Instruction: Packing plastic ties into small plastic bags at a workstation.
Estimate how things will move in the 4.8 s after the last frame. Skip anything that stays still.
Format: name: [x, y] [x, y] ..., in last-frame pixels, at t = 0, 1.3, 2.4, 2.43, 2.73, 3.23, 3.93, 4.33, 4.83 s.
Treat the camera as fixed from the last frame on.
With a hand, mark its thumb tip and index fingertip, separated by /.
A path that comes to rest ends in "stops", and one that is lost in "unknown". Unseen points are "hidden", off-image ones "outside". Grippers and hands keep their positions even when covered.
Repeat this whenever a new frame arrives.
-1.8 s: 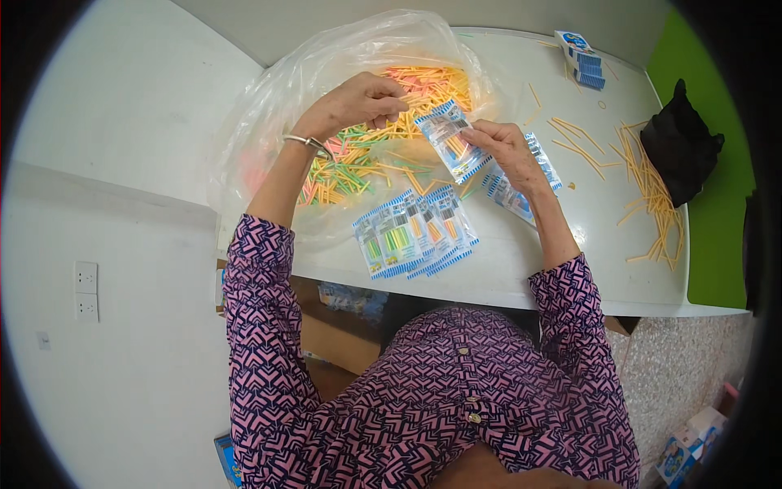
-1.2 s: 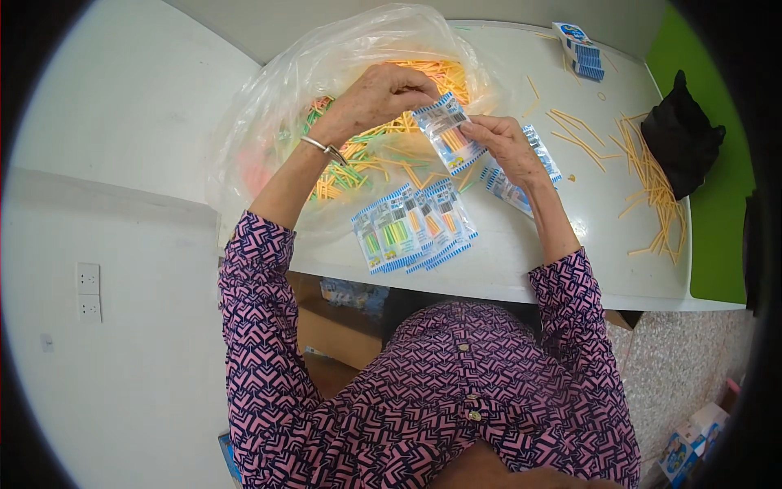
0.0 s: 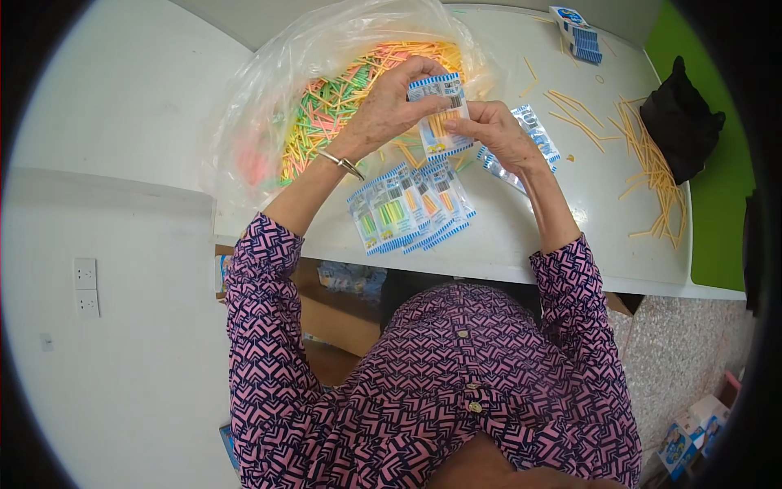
small blue and clear plastic packet: [441, 117] [390, 214] stops
small blue and clear plastic packet: hidden [514, 160] [475, 142] [475, 140] [484, 133] [490, 127] [490, 124] [496, 120] [468, 120]
left hand: [446, 104]/[442, 77] [424, 165]/[424, 140] [440, 112]/[446, 111] [433, 102]/[442, 101] [375, 96]/[381, 76] [388, 71]/[390, 60] [419, 50]/[414, 41] [410, 56]/[407, 49] [398, 51]/[411, 61]
right hand: [447, 125]/[439, 124] [525, 153]/[533, 143] [482, 135]/[492, 153] [484, 133]/[496, 153] [495, 126]/[508, 148] [501, 120]/[508, 142] [502, 119]/[507, 139] [506, 115]/[509, 135] [477, 112]/[480, 129]

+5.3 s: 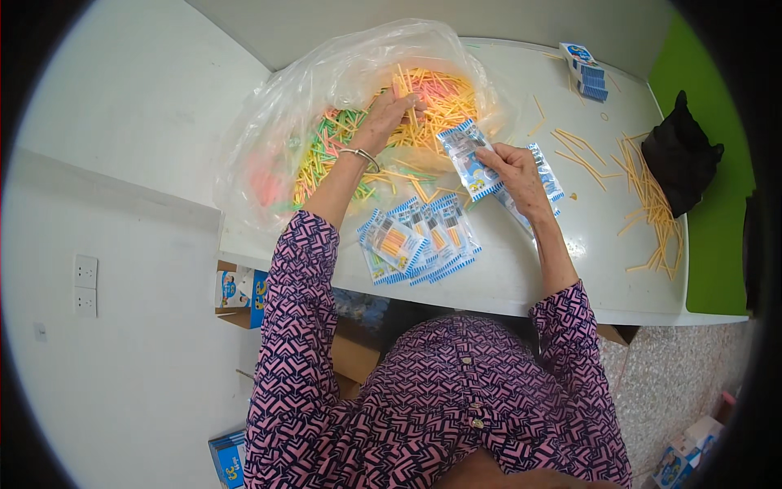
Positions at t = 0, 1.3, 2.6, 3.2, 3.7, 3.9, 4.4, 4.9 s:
small blue and clear plastic packet: [472, 160] [467, 173] [464, 180] [457, 173] [464, 157] [528, 130] stops
bunch of yellow and pink plastic ties: [406, 95] [441, 117] [437, 125] [444, 160] [449, 189] [449, 189] [466, 183] [460, 168]
left hand: [416, 95]/[418, 97] [453, 116]/[468, 130] [454, 136]/[474, 146] [454, 163]/[451, 136] [459, 139]/[457, 125] [445, 144]/[448, 136] [468, 198]/[457, 174] [461, 176]/[455, 168]
right hand: [479, 154]/[480, 169] [477, 166]/[474, 180] [472, 177]/[476, 192] [471, 167]/[474, 180] [478, 157]/[471, 157] [537, 137]/[531, 147] [539, 137]/[529, 136] [534, 137]/[525, 139]

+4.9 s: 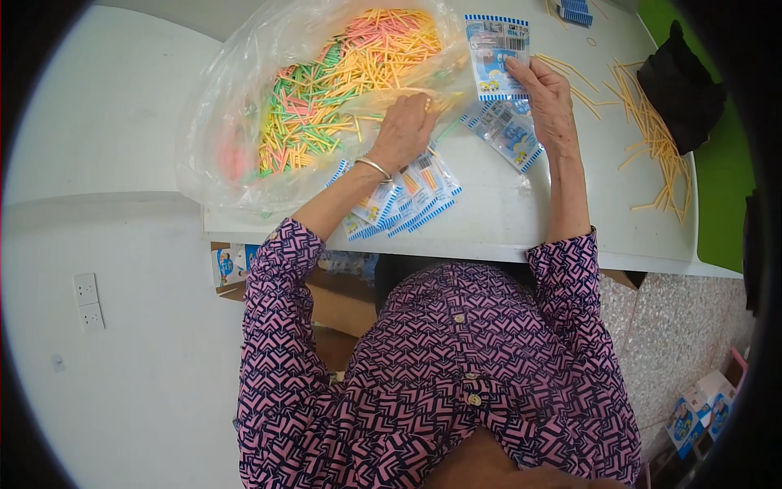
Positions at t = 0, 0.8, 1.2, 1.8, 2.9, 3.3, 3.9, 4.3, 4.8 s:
small blue and clear plastic packet: [500, 57] [442, 110] [442, 118] [445, 121] [477, 87] [463, 94] [435, 114] [435, 114] [429, 107]
bunch of yellow and pink plastic ties: [429, 105] [362, 43] [380, 59] [389, 60] [472, 90] [458, 96] [433, 116] [434, 118] [427, 115]
few pink plastic ties: hidden hidden hidden hidden hidden hidden [369, 43] [399, 57] hidden
left hand: [434, 115]/[427, 107] [373, 27]/[395, 32] [394, 45]/[417, 57] [400, 47]/[425, 55] [404, 134]/[404, 128] [387, 99]/[382, 104] [376, 37]/[384, 52] [416, 64]/[420, 71] [414, 66]/[426, 61]
right hand: [510, 63]/[501, 67] [455, 104]/[456, 124] [453, 112]/[447, 124] [455, 114]/[450, 127] [490, 86]/[478, 89] [476, 93]/[466, 100] [451, 108]/[448, 120] [450, 113]/[445, 121] [446, 109]/[435, 112]

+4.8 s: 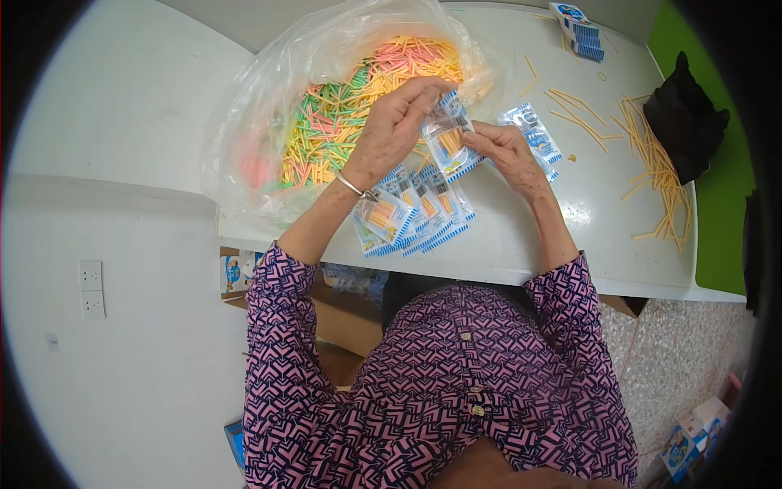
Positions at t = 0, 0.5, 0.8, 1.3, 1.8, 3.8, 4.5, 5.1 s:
small blue and clear plastic packet: [448, 134] [444, 135] [433, 150] [381, 214] [400, 212] hidden hidden hidden
stack of filled blue and clear packets: [415, 211] [415, 211] [415, 211] [415, 211] [416, 211] [404, 134] [430, 188] [443, 201]
bunch of yellow and pink plastic ties: [450, 142] [446, 144] [436, 160] [383, 216] [400, 214] hidden hidden hidden
left hand: [439, 96]/[450, 91] [446, 124]/[448, 87] [434, 138]/[432, 102] [373, 206]/[364, 175] [391, 221]/[373, 203] [410, 171]/[358, 104] [444, 237]/[392, 157] [436, 231]/[434, 179]
right hand: [464, 137]/[453, 139] [460, 136]/[444, 137] [441, 161]/[433, 161] [466, 183]/[473, 182] [432, 190]/[459, 198] [413, 169]/[411, 133] [438, 233]/[436, 167] [437, 225]/[439, 180]

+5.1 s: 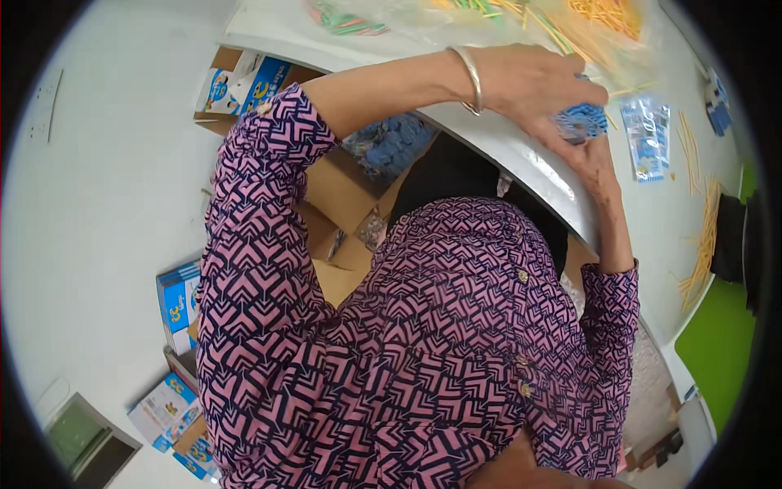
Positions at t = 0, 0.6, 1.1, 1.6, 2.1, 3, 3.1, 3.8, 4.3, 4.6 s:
stack of filled blue and clear packets: [579, 120] [311, 133] [362, 139] hidden hidden hidden hidden hidden hidden hidden
small blue and clear plastic packet: hidden hidden hidden hidden hidden [657, 166] [660, 169] [587, 122] [602, 125] [602, 125]
small blue and clear plastic packet: hidden hidden hidden hidden hidden hidden hidden [629, 154] [611, 142] [607, 126]
left hand: [568, 145]/[595, 97] [301, 146]/[323, 106] [366, 145]/[377, 121] [469, 146]/[477, 139] [483, 181]/[493, 173] [461, 196]/[473, 181] [485, 196]/[501, 180] [581, 104]/[586, 76] [616, 111]/[617, 109] [607, 95]/[605, 90]
right hand: [544, 135]/[565, 94] [490, 145]/[502, 80] [466, 148]/[439, 88] [469, 158]/[446, 111] [445, 146]/[435, 113] [668, 162]/[670, 164] [674, 168]/[676, 169] [640, 154]/[637, 151] [623, 135]/[618, 139] [624, 122]/[626, 142]

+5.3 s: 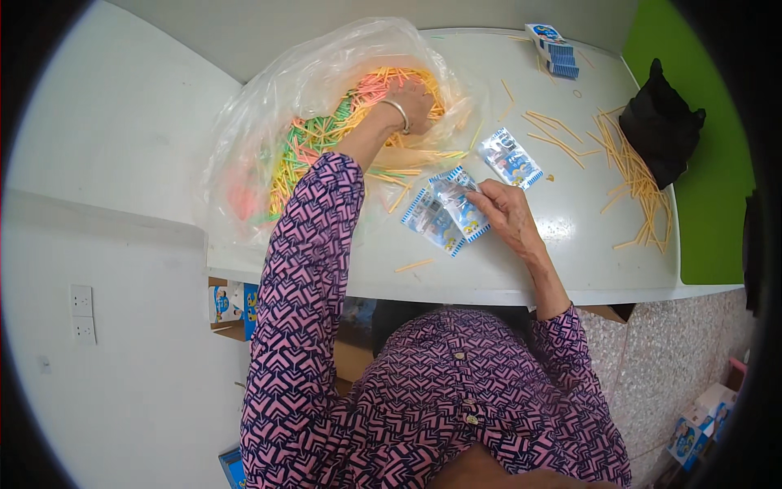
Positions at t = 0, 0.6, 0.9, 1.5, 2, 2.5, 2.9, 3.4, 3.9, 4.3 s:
small blue and clear plastic packet: [463, 203] [467, 163] [434, 94] [416, 89] [407, 79] [390, 77] [415, 89] [431, 144] [440, 168] [437, 166]
bunch of yellow plastic ties: hidden [372, 76] [360, 82] [380, 100] [384, 105] [382, 107] [353, 97] [369, 91] [374, 122] [395, 124]
left hand: [423, 122]/[420, 105] [379, 86]/[374, 83] [364, 72]/[381, 76] [394, 96]/[396, 88] [397, 100]/[409, 95] [393, 99]/[406, 99] [350, 81]/[373, 84] [366, 73]/[395, 84] [375, 109]/[400, 118] [407, 133]/[405, 139]
right hand: [471, 197]/[481, 204] [471, 162]/[474, 180] [440, 92]/[425, 93] [418, 88]/[407, 86] [406, 77]/[398, 78] [392, 72]/[388, 75] [421, 87]/[416, 91] [438, 144]/[432, 144] [436, 157]/[435, 165] [438, 156]/[444, 162]

